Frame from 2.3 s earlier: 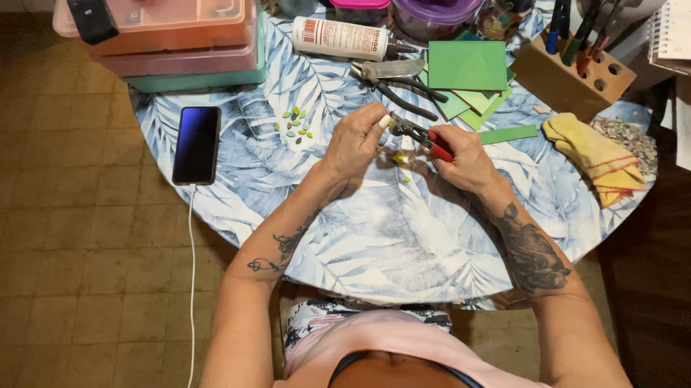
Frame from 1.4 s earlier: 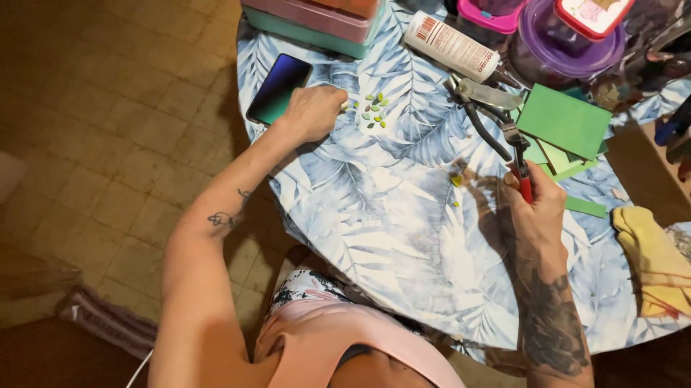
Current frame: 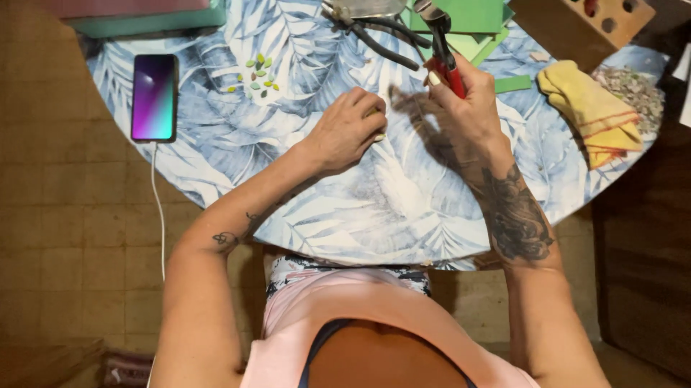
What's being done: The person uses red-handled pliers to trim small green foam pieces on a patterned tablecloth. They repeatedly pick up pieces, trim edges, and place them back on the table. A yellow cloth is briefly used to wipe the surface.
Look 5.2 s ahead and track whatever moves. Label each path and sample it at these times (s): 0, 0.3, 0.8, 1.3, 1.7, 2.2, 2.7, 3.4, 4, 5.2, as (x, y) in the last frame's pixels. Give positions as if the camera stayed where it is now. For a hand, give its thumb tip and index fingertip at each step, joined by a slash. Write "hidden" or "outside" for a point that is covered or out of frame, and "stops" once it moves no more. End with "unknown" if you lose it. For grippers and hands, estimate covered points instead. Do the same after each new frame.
red-handled pliers: (445, 52) (487, 139) (518, 213) (454, 145) (360, 97) (399, 84) (394, 76) (401, 60) (418, 45) (391, 79)
small lime-green piece: (370, 114) (370, 114) (370, 114) (370, 114) (370, 114) (391, 107) (389, 82) (374, 68) (354, 57) (346, 68)
left hand: (385, 134)/(380, 128) (460, 95)/(464, 77) (556, 84)/(579, 87) (341, 123)/(343, 108) (335, 184)/(301, 129) (378, 119)/(381, 104) (374, 90)/(379, 102) (353, 86)/(370, 69) (336, 76)/(352, 56) (334, 65)/(334, 54)
right hand: (435, 84)/(429, 74) (464, 154)/(454, 132) (489, 218)/(479, 195) (430, 170)/(441, 157) (374, 130)/(378, 101) (392, 122)/(402, 88) (371, 105)/(380, 67) (368, 95)/(382, 65) (393, 82)/(403, 63) (414, 100)/(407, 76)

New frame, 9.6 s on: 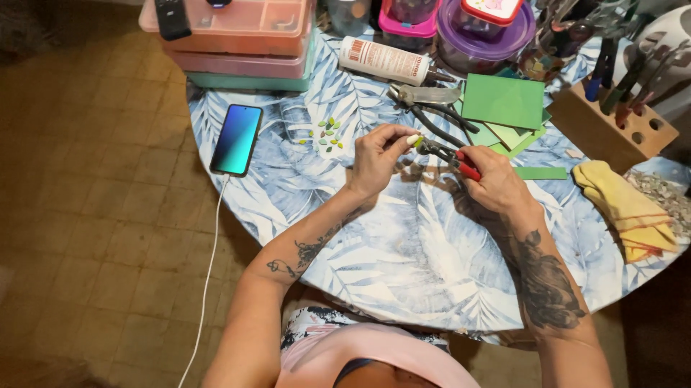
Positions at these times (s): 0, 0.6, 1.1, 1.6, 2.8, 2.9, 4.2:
left hand: (411, 137)/(415, 130) (411, 135)/(414, 131) (411, 135)/(414, 130) (411, 137)/(415, 132) (411, 140)/(413, 134) (411, 141)/(412, 136) (411, 141)/(410, 152)

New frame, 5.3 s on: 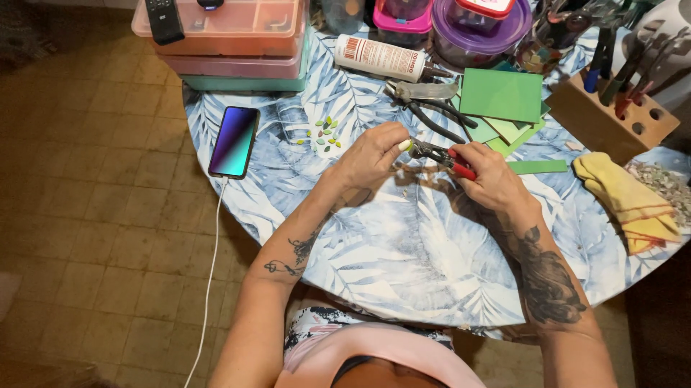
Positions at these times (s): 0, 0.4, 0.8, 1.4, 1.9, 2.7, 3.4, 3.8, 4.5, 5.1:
left hand: (406, 142)/(405, 150) (407, 141)/(408, 149) (406, 139)/(407, 148) (408, 141)/(406, 149) (408, 142)/(399, 152) (403, 140)/(400, 146) (396, 128)/(392, 144) (403, 140)/(404, 147) stops

